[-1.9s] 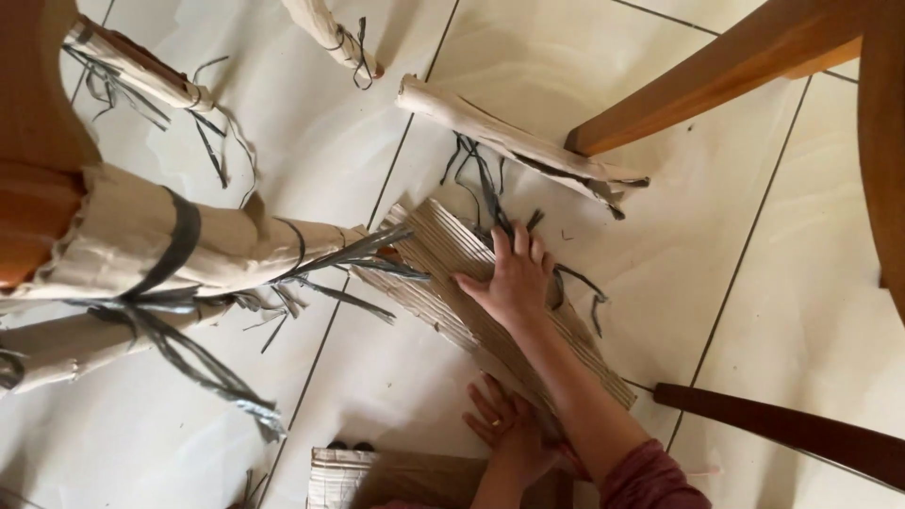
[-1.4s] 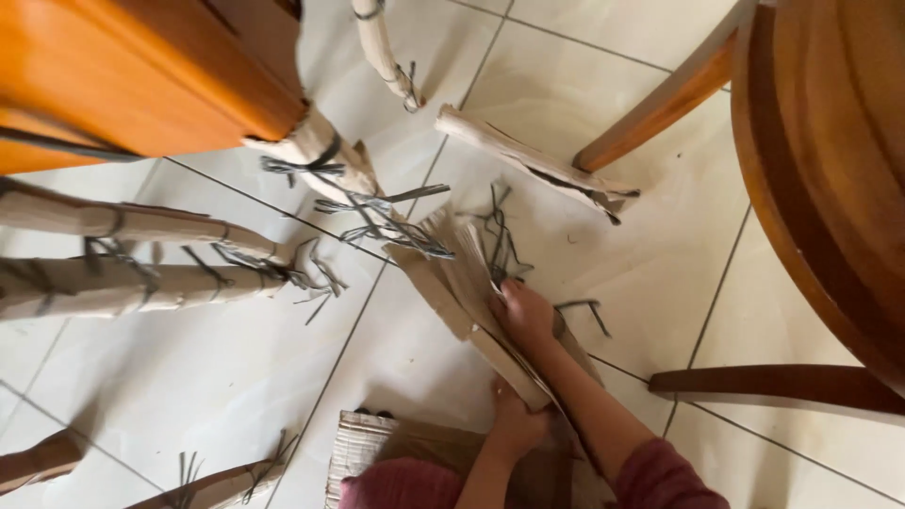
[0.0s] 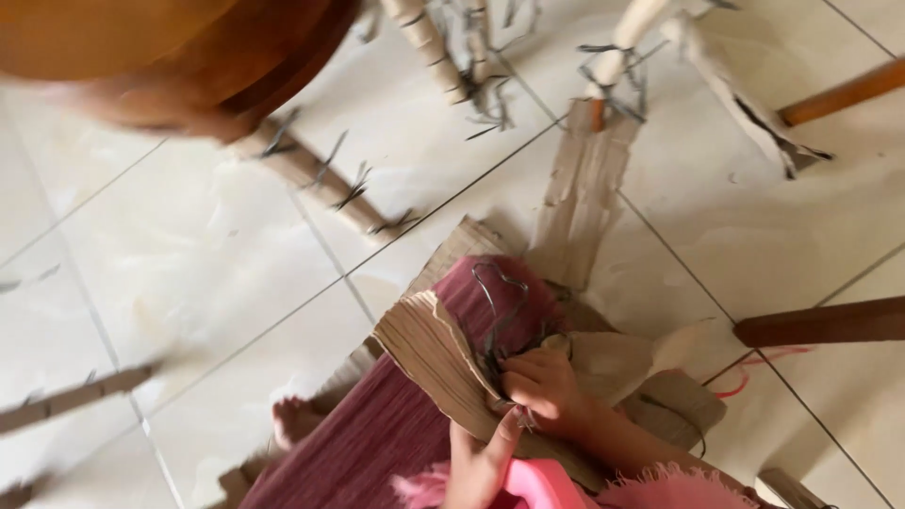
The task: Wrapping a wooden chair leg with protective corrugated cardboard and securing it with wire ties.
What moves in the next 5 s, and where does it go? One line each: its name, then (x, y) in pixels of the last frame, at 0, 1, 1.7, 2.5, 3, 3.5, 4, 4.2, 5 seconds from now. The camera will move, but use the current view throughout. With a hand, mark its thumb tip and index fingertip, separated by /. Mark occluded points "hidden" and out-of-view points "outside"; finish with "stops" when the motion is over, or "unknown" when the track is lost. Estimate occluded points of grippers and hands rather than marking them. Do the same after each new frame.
long corrugated cardboard strip: (460, 379) outside outside (248, 391) (255, 386) stops
notched corrugated cardboard piece: (622, 365) (205, 470) (186, 461) (298, 279) (323, 262) stops
bundle of grey ties: (498, 332) outside outside (232, 360) (254, 359) stops
single grey tie: hidden hidden hidden hidden hidden (121, 480) outside outside outside
left hand: (515, 411)/(506, 399) outside outside (220, 431)/(225, 432) (143, 470)/(121, 456) (144, 503)/(151, 483) outside outside outside
right hand: (499, 398)/(521, 395) outside outside (172, 435)/(162, 414) (131, 467)/(125, 455) (99, 463)/(83, 476) outside outside outside

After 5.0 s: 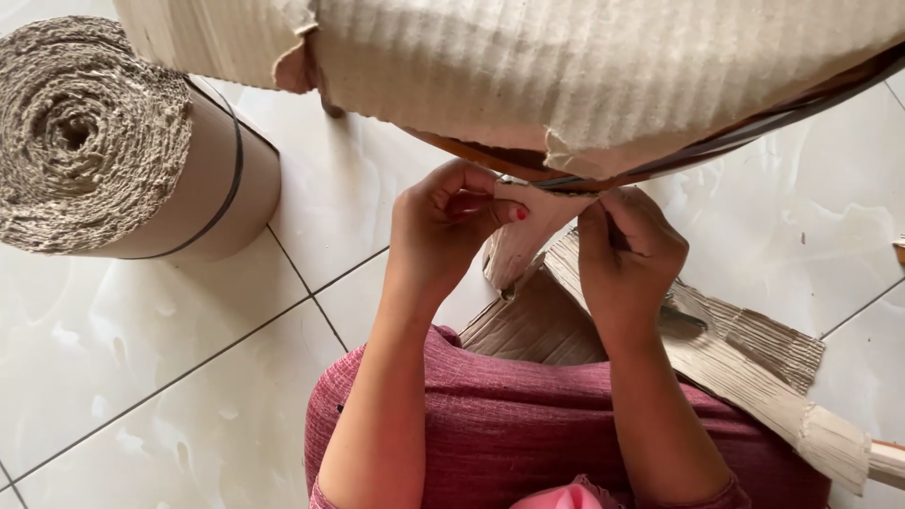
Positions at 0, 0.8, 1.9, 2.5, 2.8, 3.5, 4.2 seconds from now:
single grey tie: (552, 192) (433, 145) (530, 232) (598, 193) (598, 208) (568, 254) (600, 207)
left hand: (529, 213)/(505, 194) (534, 153)/(543, 174) (500, 245)/(514, 256) (568, 241)/(598, 209) (566, 226)/(598, 222) (566, 241)/(591, 239) (559, 240)/(569, 251)
right hand: (595, 198)/(588, 194) (526, 199)/(538, 178) (562, 194)/(595, 199) (613, 230)/(639, 213) (614, 284)/(608, 263) (581, 226)/(581, 219) (578, 245)/(593, 240)

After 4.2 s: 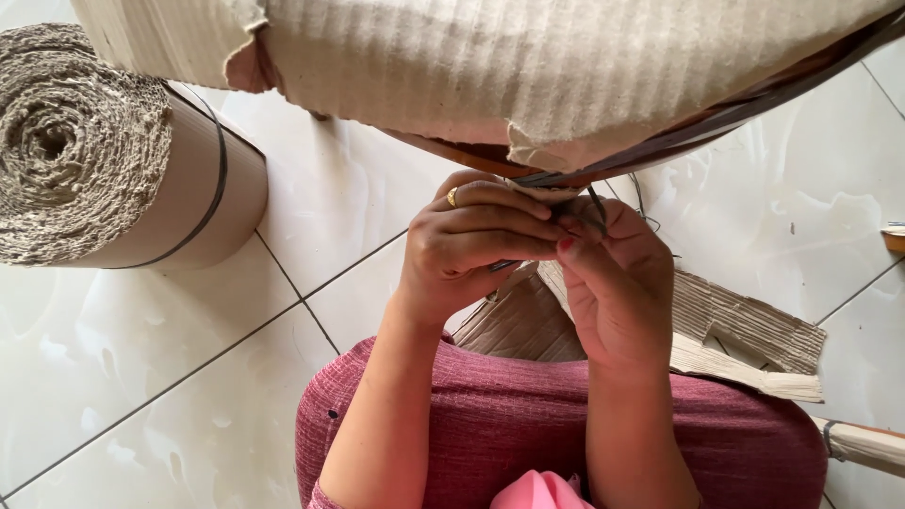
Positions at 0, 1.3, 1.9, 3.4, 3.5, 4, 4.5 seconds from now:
single grey tie: (587, 205) (558, 207) (536, 200) (595, 215) (594, 209) (594, 209) (594, 201)
left hand: (546, 240)/(556, 250) (527, 235)/(522, 245) (503, 202)/(479, 191) (571, 205)/(580, 206) stops
right hand: (567, 244)/(581, 238) (603, 186)/(599, 206) (581, 179)/(557, 175) (610, 321)/(602, 320) (619, 317)/(605, 322) (567, 243)/(598, 210) (695, 276)/(677, 290)

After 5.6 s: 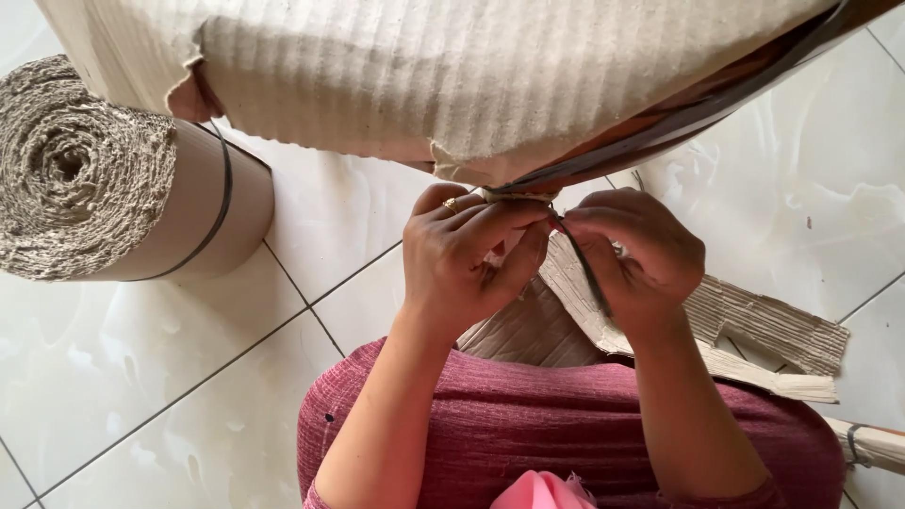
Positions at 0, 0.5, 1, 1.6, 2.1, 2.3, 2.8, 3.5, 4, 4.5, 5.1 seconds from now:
single grey tie: (557, 221) (568, 212) (552, 213) (556, 208) (559, 218) (557, 221) (559, 209) (558, 219) (559, 210) (543, 210) (537, 215)
left hand: (541, 219)/(543, 221) (544, 217)/(550, 214) (539, 216)/(532, 216) (544, 227)/(553, 223) (541, 207)/(551, 196) (538, 206)/(550, 202) (543, 225)/(556, 228) (542, 228)/(555, 226) (535, 233)/(541, 230) (484, 227)/(521, 235) (487, 320)/(493, 285)
right hand: (571, 218)/(572, 219) (562, 225)/(559, 223) (565, 210)/(561, 223) (563, 228)/(561, 222) (567, 223)/(551, 224) (566, 224)/(557, 229) (563, 229)/(559, 226) (566, 225)/(565, 220) (553, 225)/(565, 217) (572, 175)/(624, 200) (562, 313)/(556, 278)

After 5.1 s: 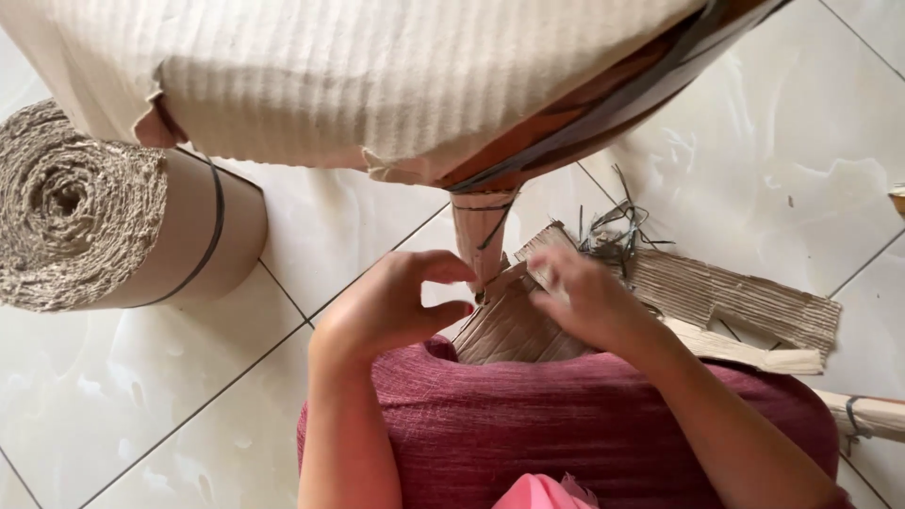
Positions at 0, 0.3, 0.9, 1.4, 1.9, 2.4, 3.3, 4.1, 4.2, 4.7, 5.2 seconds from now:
bundle of grey ties: (617, 233) (617, 233) (617, 233) (613, 225) (620, 209) (555, 259) stops
single grey tie: hidden hidden hidden hidden (609, 191) (584, 202) (530, 211) (514, 236) (464, 190) (449, 215) (519, 255)
left hand: (466, 315)/(471, 282) (571, 411)/(585, 388) (576, 403)/(563, 373) (577, 386)/(556, 349) (436, 247)/(423, 240) (435, 247)/(430, 239) (457, 198)/(463, 156) (466, 188)/(476, 202) (463, 204)/(464, 212) (441, 233)/(447, 237) (477, 297)/(473, 295)
right hand: (543, 305)/(535, 272) (600, 348)/(594, 323) (611, 256)/(613, 250) (590, 232)/(589, 235) (629, 213)/(629, 200) (607, 219)/(591, 225) (534, 196)/(529, 202) (512, 199)/(513, 203) (511, 199)/(515, 202) (531, 212)/(523, 212) (538, 282)/(528, 280)

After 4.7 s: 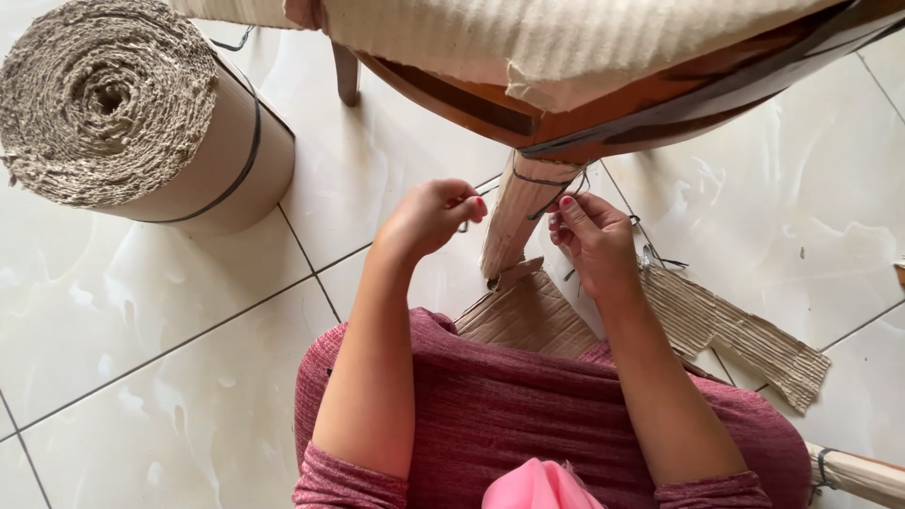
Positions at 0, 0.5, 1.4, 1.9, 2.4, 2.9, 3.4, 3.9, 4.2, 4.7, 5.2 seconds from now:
single grey tie: (488, 191) (557, 237) (515, 276) (531, 251) (503, 248) (512, 248) (515, 242) (510, 248) (503, 245) (525, 219) (533, 223)
left hand: (478, 205)/(481, 211) (511, 268)/(506, 266) (513, 268)/(527, 270) (515, 268)/(535, 267) (517, 239)/(526, 234) (500, 217)/(498, 213) (529, 258)/(538, 264) (442, 230)/(464, 230) (450, 203)/(469, 202) (468, 219)/(467, 219) (523, 230)/(516, 239)
right hand: (567, 204)/(559, 203) (568, 268)/(558, 264) (526, 259)/(514, 232) (564, 260)/(550, 241) (535, 256)/(522, 257) (537, 260)/(529, 267) (546, 255)/(539, 262) (543, 263)/(541, 272) (511, 287)/(518, 298) (567, 221)/(560, 236) (558, 218)/(556, 236)

